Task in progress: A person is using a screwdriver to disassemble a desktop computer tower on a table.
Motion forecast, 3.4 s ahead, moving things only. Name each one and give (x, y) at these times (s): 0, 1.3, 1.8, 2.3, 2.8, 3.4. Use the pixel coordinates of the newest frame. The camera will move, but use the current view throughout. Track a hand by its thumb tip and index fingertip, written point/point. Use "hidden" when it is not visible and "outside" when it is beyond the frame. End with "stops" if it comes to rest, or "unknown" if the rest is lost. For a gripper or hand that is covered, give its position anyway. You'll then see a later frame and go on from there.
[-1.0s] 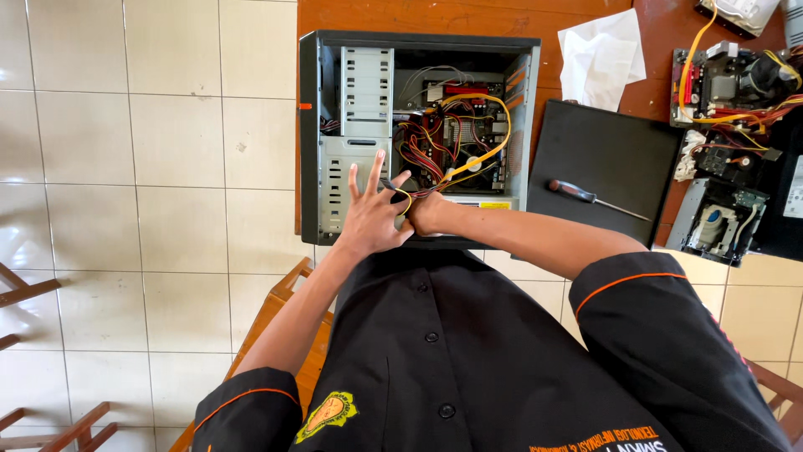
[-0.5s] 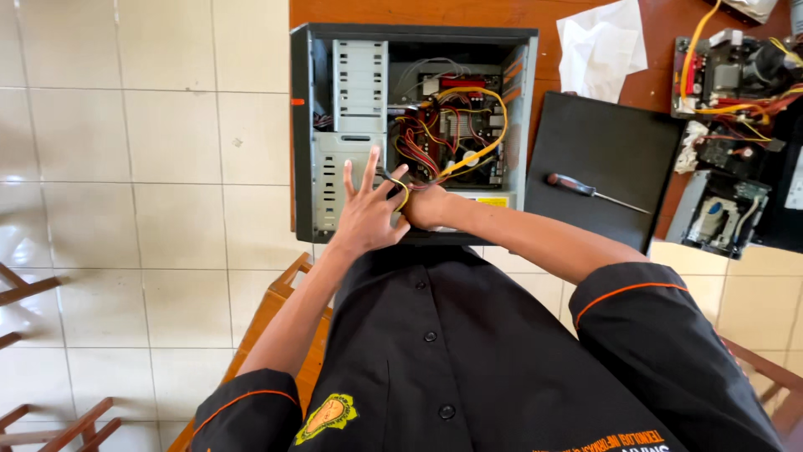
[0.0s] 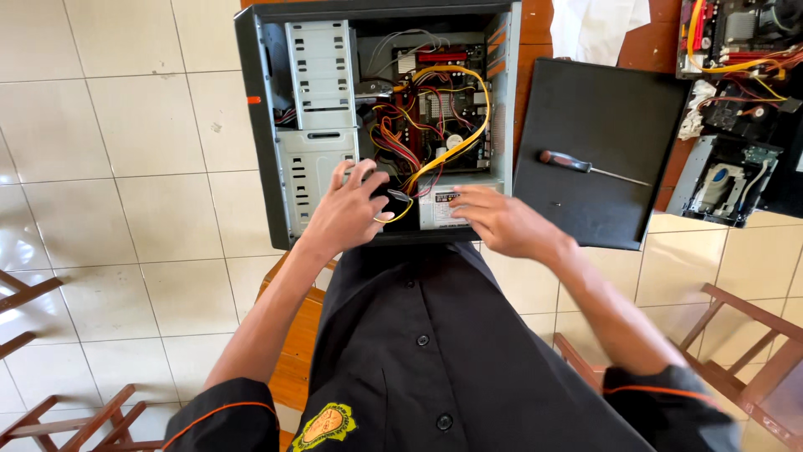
silver optical drive: hidden (375, 216) (375, 216) (326, 220) (267, 226) (250, 218)
power wires with black connector: (403, 207) (410, 200) (410, 201) (382, 201) (366, 193) (370, 182)
yellow SATA cable: (487, 113) (493, 106) (503, 94) (470, 128) stops
left hand: (388, 218)/(379, 206) (395, 214)/(394, 202) (395, 208)/(392, 196) (262, 167)/(260, 148) (265, 200)/(282, 197) (223, 205)/(230, 202)
right hand: (469, 218)/(455, 214) (428, 231)/(421, 230) (429, 224)/(422, 217) (377, 216)/(387, 223) (363, 228)/(353, 218) (374, 214)/(371, 208)

